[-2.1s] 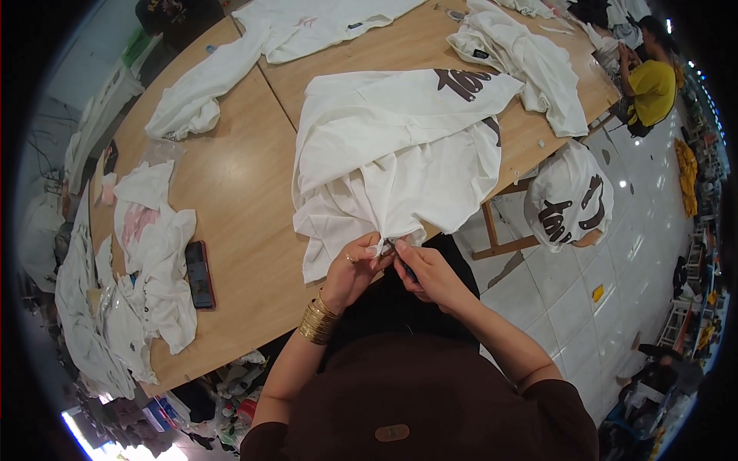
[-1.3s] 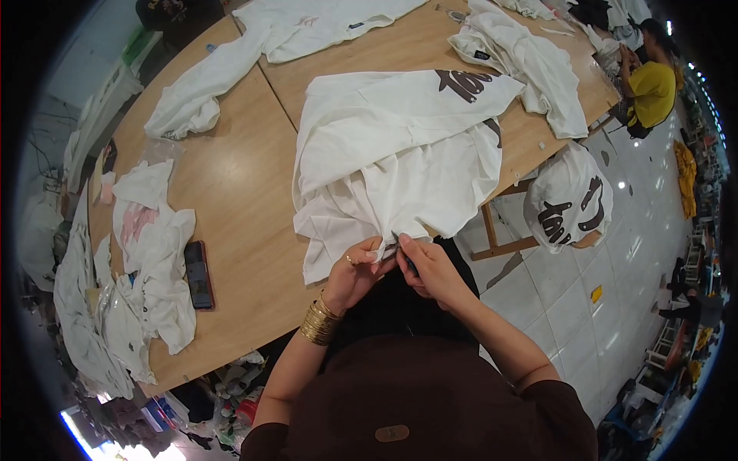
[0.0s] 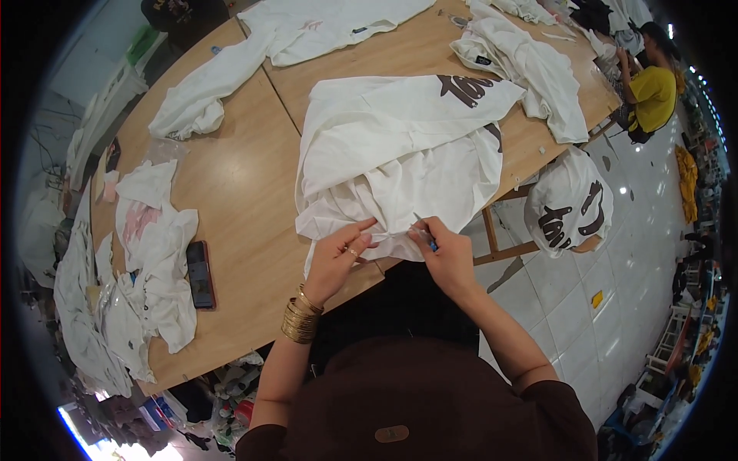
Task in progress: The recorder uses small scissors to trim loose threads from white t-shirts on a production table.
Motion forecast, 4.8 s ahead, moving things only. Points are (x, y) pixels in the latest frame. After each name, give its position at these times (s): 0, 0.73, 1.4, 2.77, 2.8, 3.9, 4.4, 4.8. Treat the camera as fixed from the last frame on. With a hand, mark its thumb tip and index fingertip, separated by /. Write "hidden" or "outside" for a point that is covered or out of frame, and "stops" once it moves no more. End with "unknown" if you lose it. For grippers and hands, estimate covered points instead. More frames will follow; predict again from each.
small blue-handled thread scissors: (427, 234) (429, 229) (404, 255) (399, 253) (400, 252) (394, 255) stops
left hand: (370, 235)/(373, 241) (381, 238)/(381, 246) (383, 241)/(385, 250) (376, 243)/(378, 252) (375, 242)/(378, 251) (375, 251)/(375, 258) (367, 249)/(369, 259) (368, 254)/(372, 260)
right hand: (410, 236)/(418, 228) (412, 234)/(418, 231) (408, 241)/(401, 274) (400, 243)/(403, 276) (401, 244)/(403, 277) (397, 246)/(401, 280) stops

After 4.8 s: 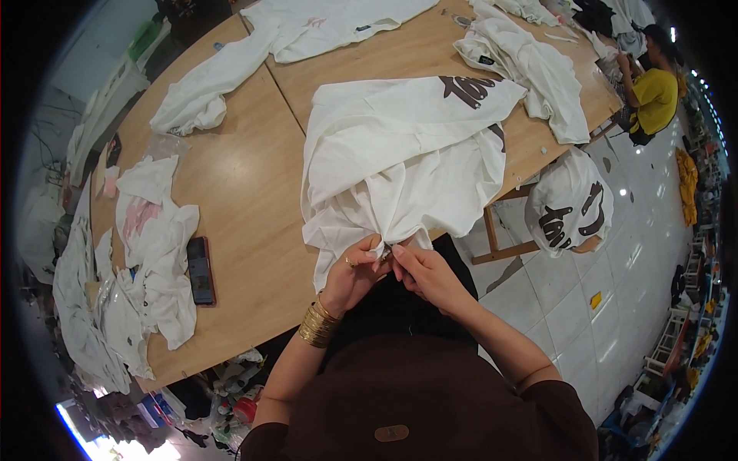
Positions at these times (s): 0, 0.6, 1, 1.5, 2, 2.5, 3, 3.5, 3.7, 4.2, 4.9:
white t-shirt with brown lettering: (406, 164) (402, 168) (402, 167) (398, 164) (390, 162) (388, 163) (385, 162) (383, 162) stops
small blue-handled thread scissors: (397, 257) (392, 263) (391, 259) (389, 263) (389, 261) (386, 262) (383, 259) (408, 248) (426, 227) (408, 237) (419, 221)
left hand: (371, 253)/(375, 258) (362, 258)/(367, 263) (364, 259)/(368, 265) (367, 264)/(362, 270) (372, 253)/(367, 263) (374, 259)/(368, 265) (375, 259)/(369, 262) (368, 258)/(362, 267) (352, 252)/(352, 258) (368, 241)/(365, 242) (348, 236)/(349, 251)
right hand: (397, 248)/(402, 281) (392, 254)/(398, 288) (392, 252)/(397, 282) (390, 251)/(393, 285) (391, 250)/(393, 283) (386, 249)/(390, 282) (382, 253)/(391, 270) (392, 246)/(401, 232) (406, 232)/(413, 223) (394, 241)/(401, 229) (405, 227)/(414, 220)

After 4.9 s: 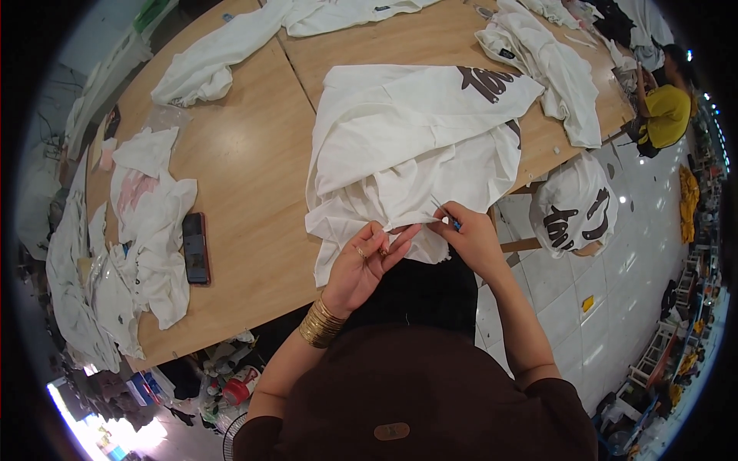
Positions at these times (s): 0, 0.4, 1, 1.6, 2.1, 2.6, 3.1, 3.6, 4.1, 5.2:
white t-shirt with brown lettering: (414, 153) (414, 153) (412, 152) (410, 152) (410, 153) (409, 153) (393, 151) (390, 153) (404, 153) (407, 155)
small blue-handled thread scissors: (449, 217) (411, 243) (407, 243) (414, 250) (405, 247) (401, 247) (425, 241) (428, 229) (418, 231) (405, 244)
left hand: (379, 230)/(380, 246) (387, 240)/(384, 252) (391, 247)/(386, 256) (382, 242)/(377, 255) (382, 243)/(378, 257) (382, 248)/(371, 260) (390, 251)/(384, 254) (397, 244)/(400, 253) (386, 240)/(384, 241) (384, 246)/(382, 239)
right hand: (435, 223)/(443, 216) (418, 241)/(409, 263) (412, 237)/(406, 263) (412, 234)/(411, 266) (404, 236)/(406, 268) (405, 237)/(404, 271) (415, 224)/(416, 250) (406, 228)/(420, 240) (420, 230)/(421, 238) (413, 236)/(405, 257)

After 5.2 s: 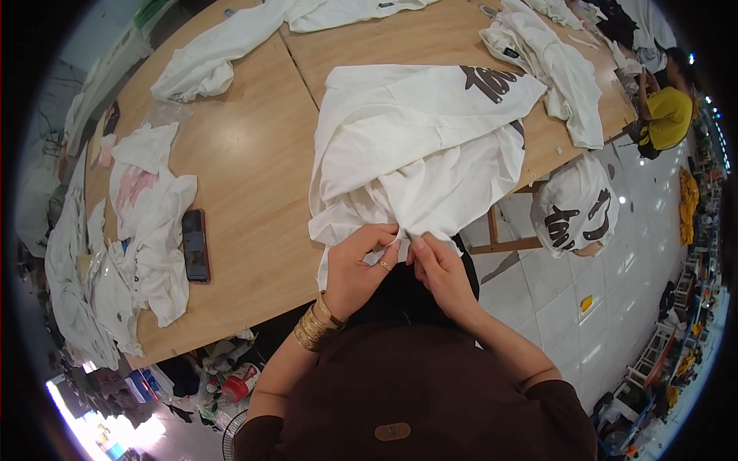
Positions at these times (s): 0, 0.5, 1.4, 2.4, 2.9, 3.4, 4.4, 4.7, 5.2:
white t-shirt with brown lettering: (417, 156) (418, 156) (424, 156) (425, 157) (411, 155) (402, 161) (406, 159) stops
small blue-handled thread scissors: (414, 245) (415, 248) (417, 249) (419, 246) (445, 239) (443, 233) (448, 224) (454, 226) (425, 253)
left hand: (393, 247)/(391, 240) (398, 250)/(396, 243) (400, 243)/(400, 240) (400, 243)/(398, 243) (405, 250)/(398, 248) (407, 239)/(412, 233) (400, 227)/(404, 231) (395, 227)/(399, 230) (394, 238)/(394, 245)
right hand: (421, 238)/(413, 258) (421, 244)/(414, 269) (425, 248)/(417, 270) (424, 242)/(418, 264) (425, 239)/(433, 231) (428, 235)/(434, 229) (435, 227)/(438, 220) (443, 229)/(446, 218) (433, 241)/(416, 261)

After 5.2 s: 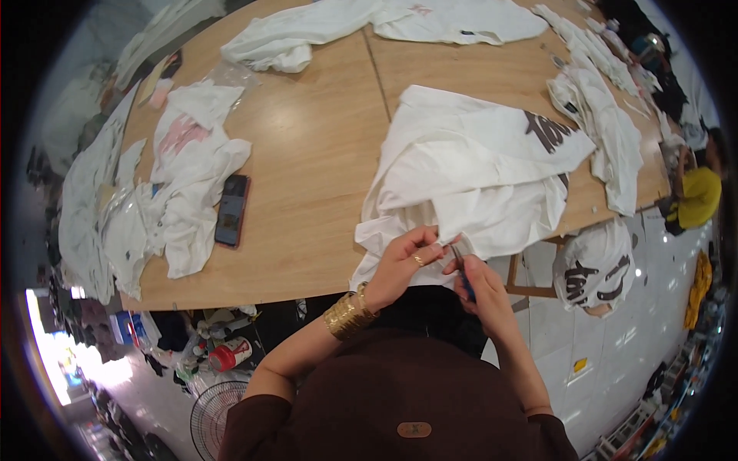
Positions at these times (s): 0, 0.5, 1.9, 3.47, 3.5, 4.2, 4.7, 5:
white t-shirt with brown lettering: (469, 179) (477, 185) (478, 188) stops
small blue-handled thread scissors: (461, 267) (450, 267) (444, 262) (442, 264) (441, 265) (456, 258) (444, 269) (452, 258)
left hand: (437, 247)/(434, 254) (433, 253)/(433, 255) (428, 254)/(424, 260) (423, 259)/(416, 263) (424, 259)/(416, 263) (426, 269)/(418, 271) stops
right hand: (472, 258)/(451, 273) (459, 260)/(443, 283) (453, 261)/(443, 282) (448, 265)/(441, 287) (448, 266)/(441, 287) (461, 259)/(450, 281) (452, 267)/(445, 289) (457, 262)/(449, 283)

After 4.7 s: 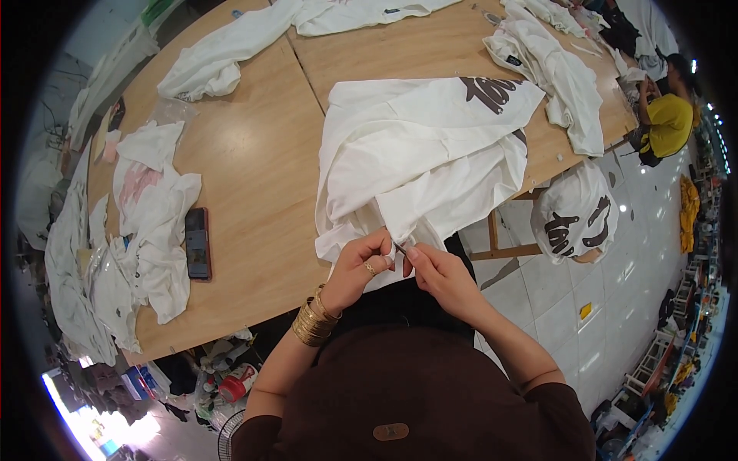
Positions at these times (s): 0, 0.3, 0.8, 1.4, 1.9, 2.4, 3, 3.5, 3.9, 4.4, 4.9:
small blue-handled thread scissors: (405, 252) (411, 240) (405, 253) (403, 253) (406, 254) (430, 253) (425, 248) (440, 232) (408, 252) stops
left hand: (387, 261)/(379, 261) (385, 260)/(379, 262) (381, 258)/(380, 261) (380, 260)/(378, 262) (385, 265)/(378, 266) (383, 263)/(377, 265) (390, 246)/(393, 246) (379, 244)/(378, 254) (383, 248)/(381, 256) (387, 254)/(383, 260) (381, 243)/(379, 255)
right hand: (412, 249)/(411, 274) (416, 243)/(414, 266) (413, 252)/(413, 277) (411, 251)/(411, 278) (412, 254)/(413, 278) (411, 248)/(414, 245) (417, 256)/(420, 240) (425, 239)/(431, 229) (418, 251)/(411, 275) (415, 244)/(413, 273) (415, 249)/(414, 279)

